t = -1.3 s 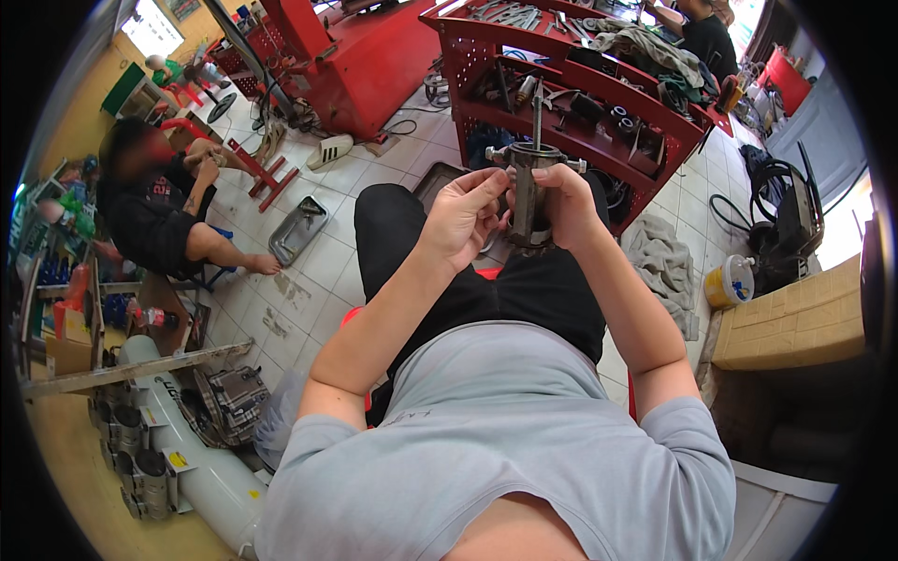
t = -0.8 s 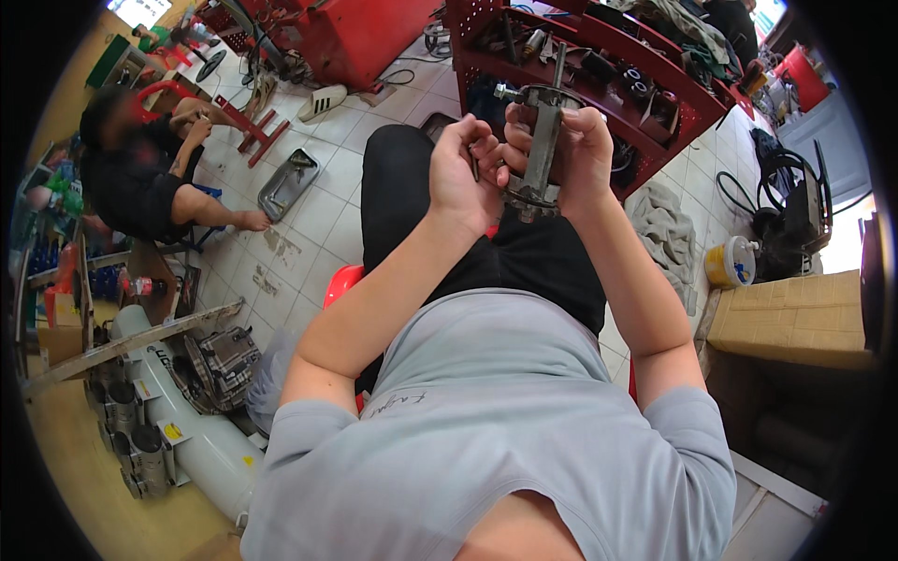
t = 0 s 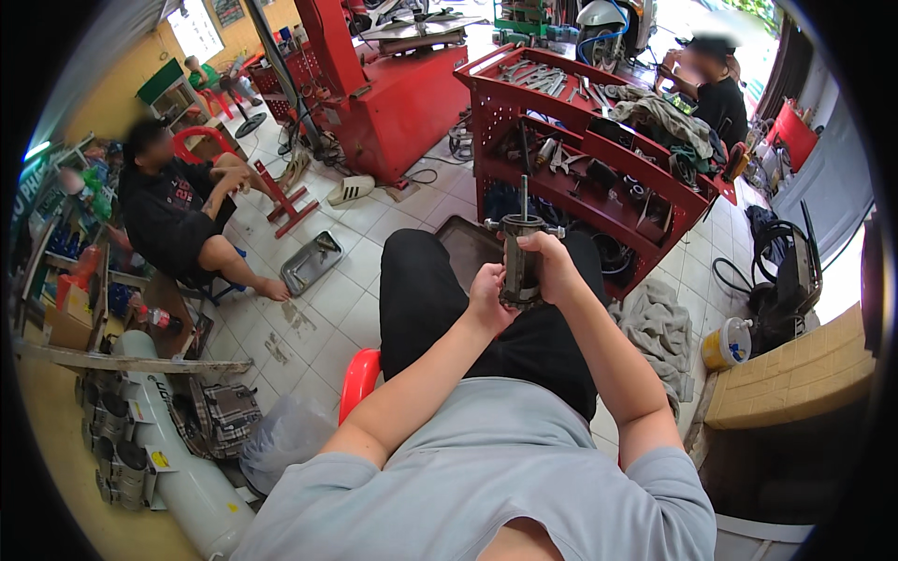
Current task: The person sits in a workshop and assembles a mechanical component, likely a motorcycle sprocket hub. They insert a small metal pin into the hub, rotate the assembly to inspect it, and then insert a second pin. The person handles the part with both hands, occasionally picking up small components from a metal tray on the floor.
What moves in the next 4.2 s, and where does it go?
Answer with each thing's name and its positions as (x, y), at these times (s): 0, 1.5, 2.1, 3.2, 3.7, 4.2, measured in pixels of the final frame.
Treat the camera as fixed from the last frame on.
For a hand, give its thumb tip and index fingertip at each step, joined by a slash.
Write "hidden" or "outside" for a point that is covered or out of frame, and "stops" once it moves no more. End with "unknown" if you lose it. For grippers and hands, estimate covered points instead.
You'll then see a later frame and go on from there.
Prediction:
metal hub assembly with ring and threaded rod: (521, 257) (555, 255) (550, 257) (525, 277) (518, 293) (520, 301)
left hand: (504, 262)/(515, 266) (514, 251)/(494, 257) (520, 245)/(487, 249) (518, 260)/(491, 259) (489, 252)/(503, 251) (531, 279)/(526, 260)
right hand: (524, 241)/(499, 239) (557, 242)/(536, 230) (549, 246)/(533, 237) (529, 257)/(522, 264) (505, 280)/(489, 270) (511, 284)/(498, 274)

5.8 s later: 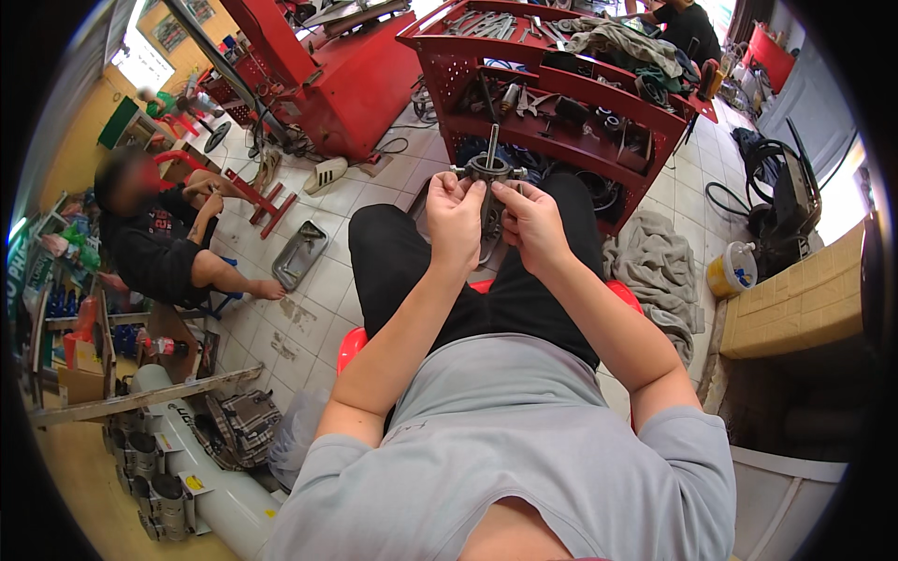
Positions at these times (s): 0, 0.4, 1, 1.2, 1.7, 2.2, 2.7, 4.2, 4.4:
small steel bolt: (514, 188) (523, 180) (530, 178) (527, 178) (526, 179) (520, 182) stops
left hand: (480, 180)/(455, 181) (486, 175)/(462, 177) (495, 180)/(502, 178) (494, 181)/(500, 178) (496, 181)/(500, 179) (491, 186)/(496, 178) (490, 185)/(495, 178) (491, 188)/(494, 186) (493, 189)/(496, 187)
right hand: (497, 183)/(501, 191) (509, 178)/(516, 185) (515, 174)/(519, 182) (513, 173)/(515, 182) (514, 176)/(520, 187) (510, 180)/(512, 188) stops

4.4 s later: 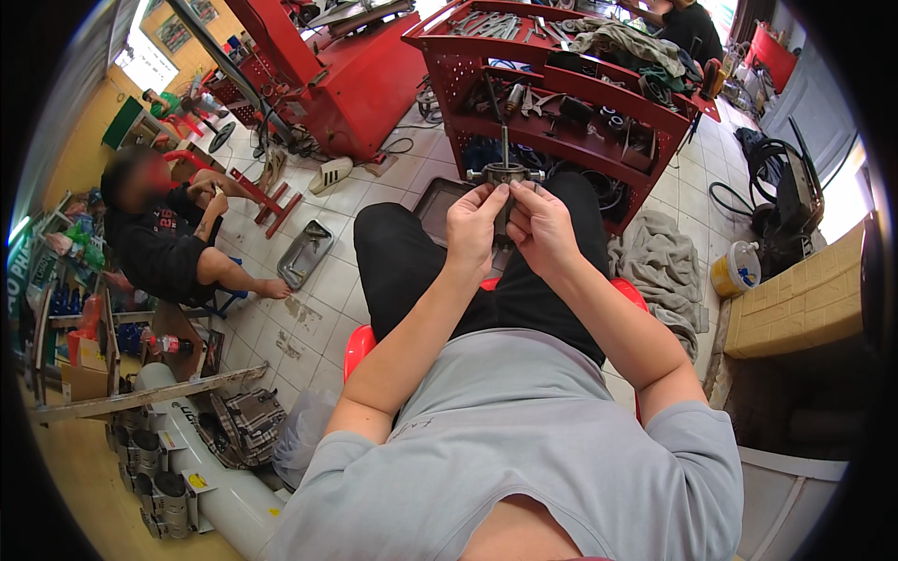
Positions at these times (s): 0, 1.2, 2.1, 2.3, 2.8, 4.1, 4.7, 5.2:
metal hub assembly with ring and threaded rod: (502, 199) (504, 196) (473, 154) (476, 144) (470, 163) (485, 177) stops
small steel bolt: (530, 185) (532, 180) (515, 136) (486, 147) (493, 181) (497, 188) (483, 182) (486, 185)
left hand: (501, 186)/(504, 185) (506, 189)/(507, 187) (470, 149)/(478, 143) (472, 145)/(480, 136) (475, 178)/(477, 164) (489, 193)/(489, 185) (480, 187)/(482, 178) (482, 190)/(484, 179)
right hand: (518, 181)/(515, 188) (521, 178)/(528, 188) (506, 142)/(492, 128) (495, 157)/(494, 139) (493, 203)/(506, 182) (490, 196)/(529, 209) (497, 212)/(489, 186) (485, 212)/(493, 192)

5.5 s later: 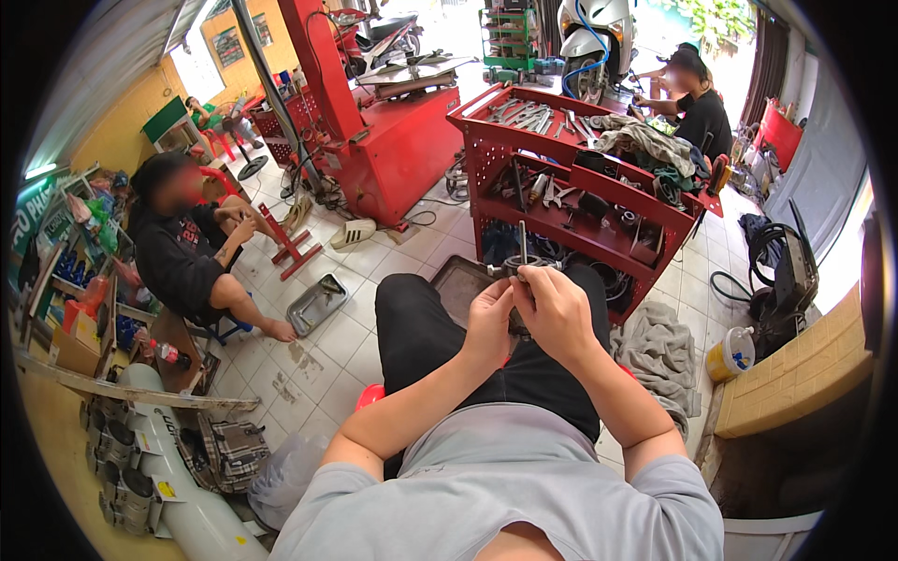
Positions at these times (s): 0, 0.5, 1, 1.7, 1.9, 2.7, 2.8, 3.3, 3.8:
metal hub assembly with ring and threaded rod: (518, 285) (516, 276) (493, 254) (489, 261) (486, 267) (494, 289) stops
small steel bolt: (516, 279) (523, 276) (526, 267) (530, 284) (532, 295) (541, 307) stops
left hand: (515, 283)/(525, 276) (516, 286)/(519, 271) (507, 274)/(507, 262) (510, 287)/(507, 267) (502, 286)/(498, 272) (502, 293)/(495, 290) stops
right hand: (518, 286)/(525, 272) (520, 281)/(527, 267) (530, 276)/(542, 266) (531, 300)/(547, 288) (528, 307)/(544, 291) (539, 312)/(534, 306) (541, 312)/(534, 306) (541, 313)/(547, 288) (544, 309)/(540, 295)

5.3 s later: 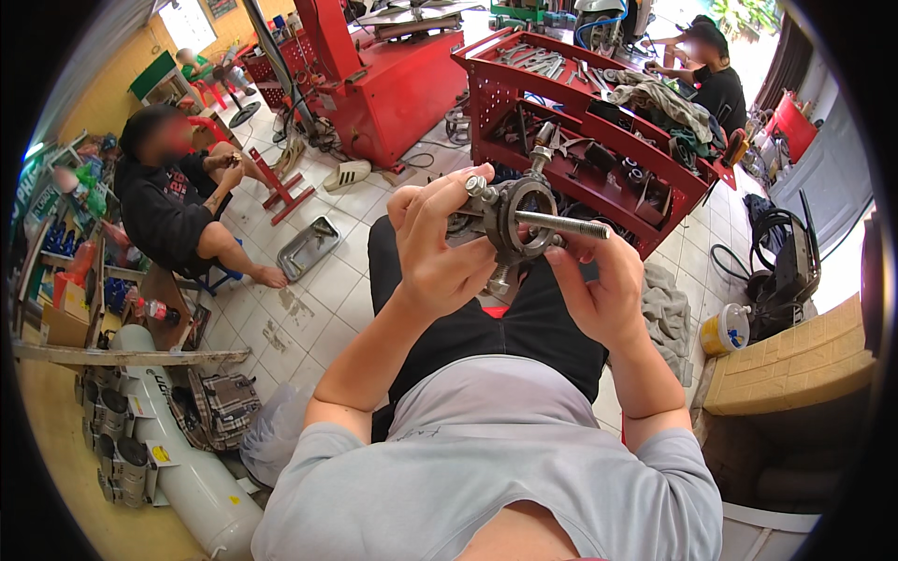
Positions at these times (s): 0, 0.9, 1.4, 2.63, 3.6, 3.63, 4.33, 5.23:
metal hub assembly with ring and threaded rod: (509, 220) (504, 220) (506, 220) (508, 221) (504, 238) (504, 238) (508, 218) (506, 208)
small steel bolt: (556, 241) (554, 245) (556, 247) (555, 244) (548, 267) (552, 265) (556, 249) (550, 238)
left hand: (512, 239)/(480, 247) (501, 240)/(489, 243) (505, 239)/(489, 242) (499, 243)/(489, 243) (518, 253)/(500, 235) stops
right hand: (549, 251)/(563, 234) (545, 259)/(562, 230) (544, 261)/(564, 225) (547, 256)/(563, 234) (548, 272)/(561, 238) (550, 272)/(563, 237) (550, 256)/(565, 239) (540, 256)/(561, 230)

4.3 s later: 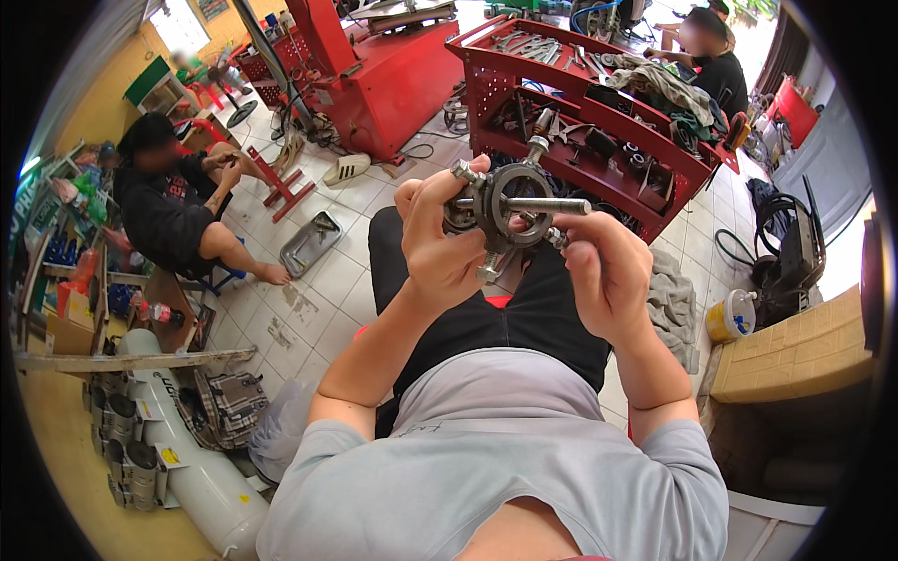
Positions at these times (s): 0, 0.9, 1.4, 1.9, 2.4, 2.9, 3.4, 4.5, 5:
metal hub assembly with ring and threaded rod: (505, 206) (504, 196) (504, 192) stops
small steel bolt: (556, 237) (549, 225) stops

